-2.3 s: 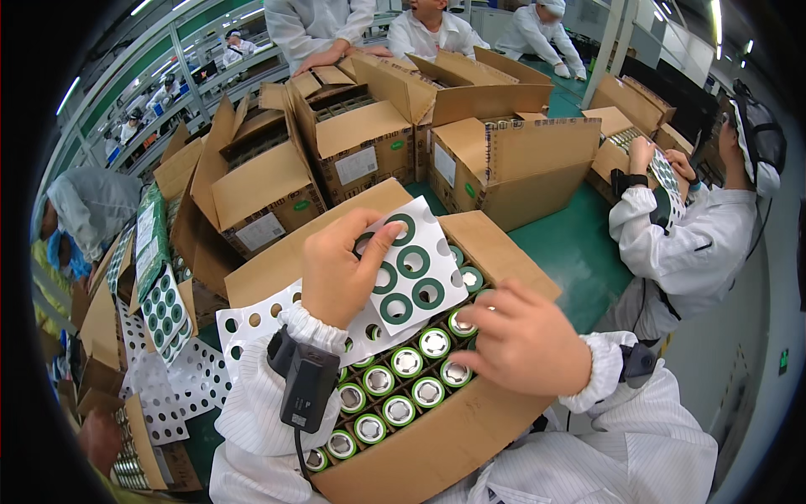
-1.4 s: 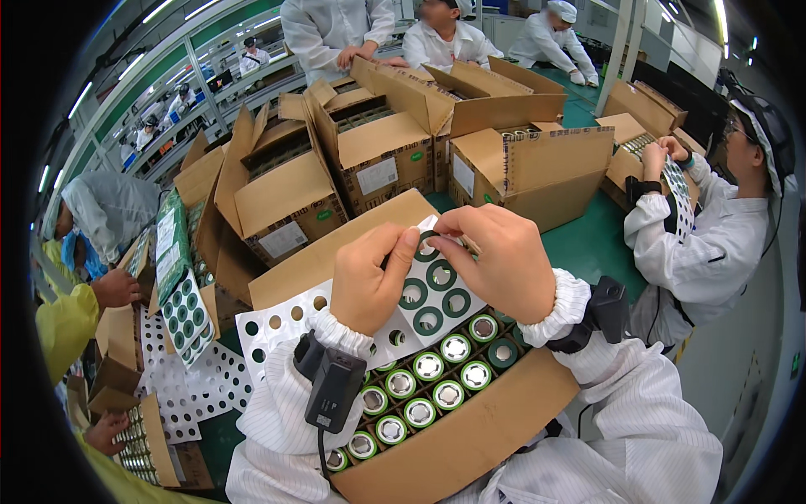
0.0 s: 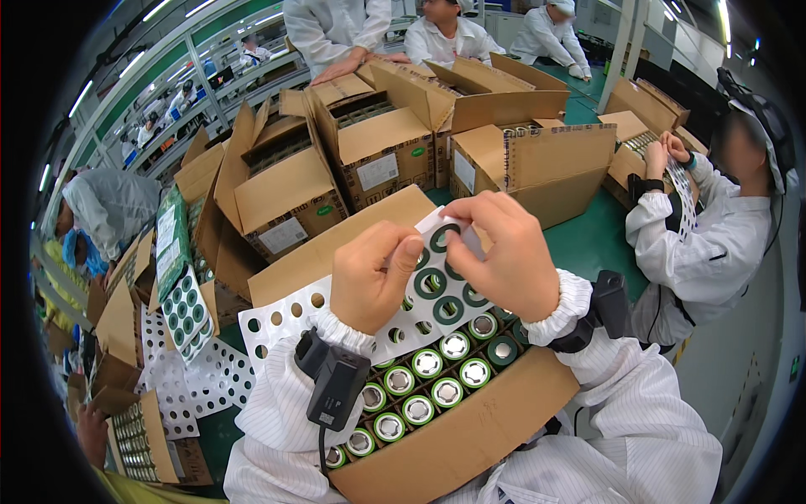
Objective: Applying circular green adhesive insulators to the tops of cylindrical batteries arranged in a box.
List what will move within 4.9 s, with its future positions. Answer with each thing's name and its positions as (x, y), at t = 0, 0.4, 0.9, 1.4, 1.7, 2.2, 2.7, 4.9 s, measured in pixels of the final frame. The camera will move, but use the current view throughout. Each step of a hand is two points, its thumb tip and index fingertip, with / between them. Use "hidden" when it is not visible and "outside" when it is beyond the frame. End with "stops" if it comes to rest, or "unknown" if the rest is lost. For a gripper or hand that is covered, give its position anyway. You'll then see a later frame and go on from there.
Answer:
white backing sheet of green ring stickers: (384, 312) (383, 307) (376, 308) (341, 288) (355, 248) (362, 268) (341, 274) (361, 289)
green insulator ring: (476, 294) (464, 294) (448, 294) (418, 287) hidden hidden hidden (453, 316)
green insulator ring: hidden hidden (444, 265) (407, 261) (431, 262) (470, 265) hidden (463, 281)
green insulator ring: (445, 238) (473, 230) (440, 235) (397, 230) (437, 239) (445, 250) hidden (441, 263)
green insulator ring: (416, 256) (445, 252) (404, 252) (360, 254) hidden hidden hidden hidden
left hand: (423, 239)/(415, 242) (445, 256)/(411, 209) (428, 245)/(417, 206) (394, 220)/(381, 225) (428, 240)/(419, 239) (441, 253)/(430, 247) (444, 269)/(438, 264) (438, 257)/(405, 274)
right hand: (454, 235)/(459, 213) (478, 228)/(466, 206) (461, 268)/(466, 234) (443, 297)/(451, 252) (442, 296)/(456, 226) (447, 293)/(468, 220) (452, 301)/(441, 259) (455, 299)/(463, 290)

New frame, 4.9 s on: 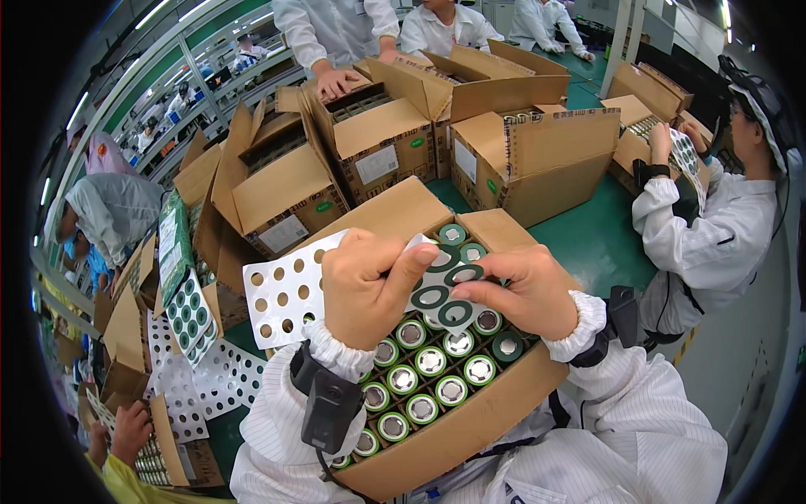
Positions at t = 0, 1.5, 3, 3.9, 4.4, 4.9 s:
white backing sheet of green ring stickers: (359, 287) (343, 317) (340, 312) stops
green insulator ring: (455, 312) (423, 318) (513, 300) (511, 303) (511, 303) hidden
green insulator ring: (463, 276) (413, 284) (414, 271) stops
green insulator ring: (441, 257) (400, 251) (402, 240) stops
left hand: (436, 252)/(404, 270) (380, 246)/(367, 254) (379, 238)/(364, 253) (378, 239)/(369, 249) stops
right hand: (457, 294)/(465, 284) (440, 314)/(446, 307) (503, 312)/(509, 310) stops

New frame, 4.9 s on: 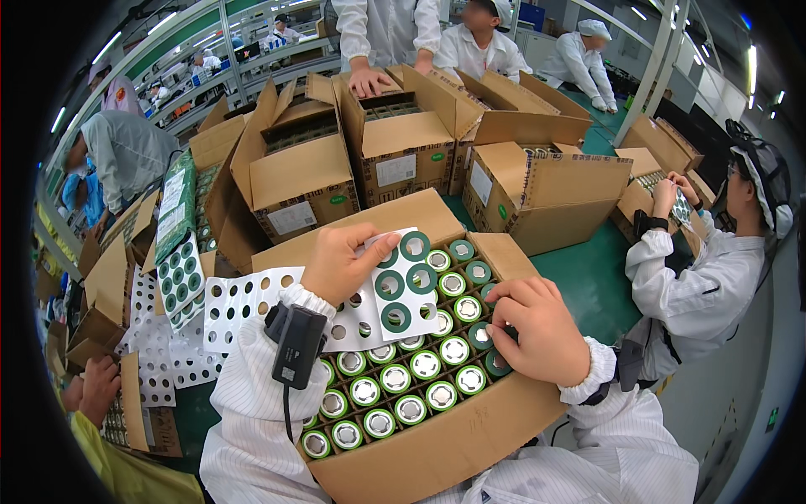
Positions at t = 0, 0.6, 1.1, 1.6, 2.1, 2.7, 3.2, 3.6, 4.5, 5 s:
green insulator ring: (421, 278) (423, 275) (423, 276) (477, 274) (492, 293) (492, 294) hidden hidden (495, 294) (495, 294)
green insulator ring: (414, 246) (417, 243) (419, 244) (421, 243) (419, 243) (419, 245) (420, 244) (420, 243) (456, 251) (465, 249)
right hand: (498, 329)/(503, 327) (487, 315)/(482, 308) (436, 267)/(442, 261) (478, 279)/(484, 275) (479, 295)/(486, 294) (479, 296)/(486, 294) (477, 300)/(483, 295) (472, 327)/(478, 313) (464, 247)/(474, 250) (463, 271)/(470, 271)

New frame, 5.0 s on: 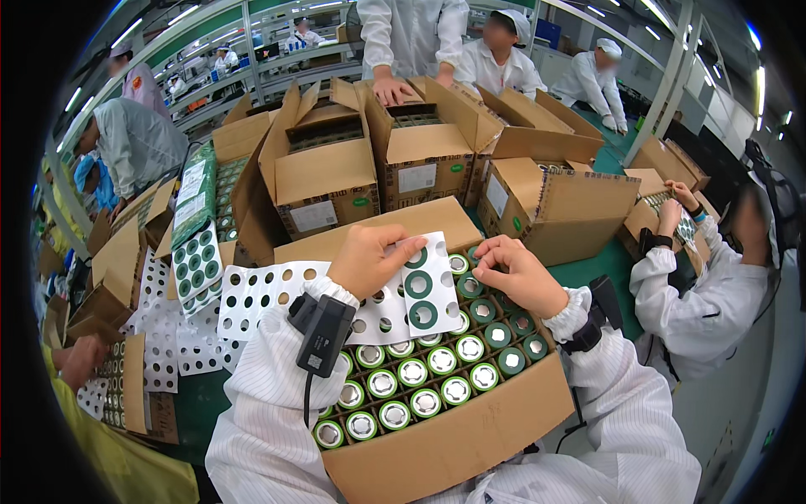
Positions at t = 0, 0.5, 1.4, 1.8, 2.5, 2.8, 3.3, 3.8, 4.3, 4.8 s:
white backing sheet of green ring stickers: (359, 304) (358, 304) (358, 304) (357, 302) (358, 299) (376, 301) (374, 298) (308, 263) (358, 283) (363, 282)
green insulator ring: (414, 255) (414, 255) (414, 255) (411, 252) (410, 242) (409, 238) (407, 229) (396, 225) (386, 221) (376, 218)
right hand: (477, 277)/(484, 277) (478, 278)/(484, 278) (477, 289)/(478, 280) (462, 269)/(464, 259) (428, 238)/(439, 223) (406, 249)/(403, 220) (415, 229)/(418, 190) (390, 268)/(397, 211) (411, 260)/(398, 219) (414, 266)/(398, 225)

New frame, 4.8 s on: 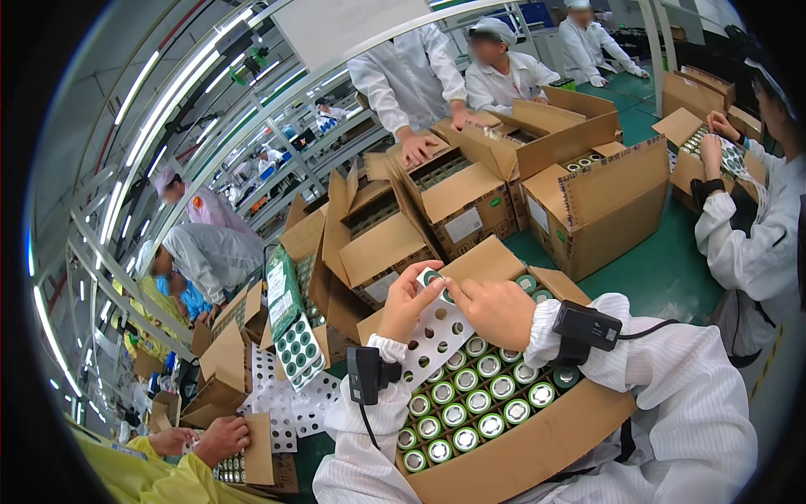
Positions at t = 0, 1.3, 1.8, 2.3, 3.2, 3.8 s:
green insulator ring: (428, 278) (420, 282) (415, 282) (416, 284) (409, 288) (418, 281)
left hand: (433, 280)/(438, 266) (422, 273)/(423, 287) (431, 281)/(426, 278) (437, 291)/(431, 289) (402, 269)/(409, 291) (411, 271)/(417, 287)
right hand: (472, 309)/(447, 279) (457, 318)/(471, 306) (459, 304)/(463, 308) (458, 320)/(472, 306) (455, 314)/(467, 322) (453, 297)/(463, 297)

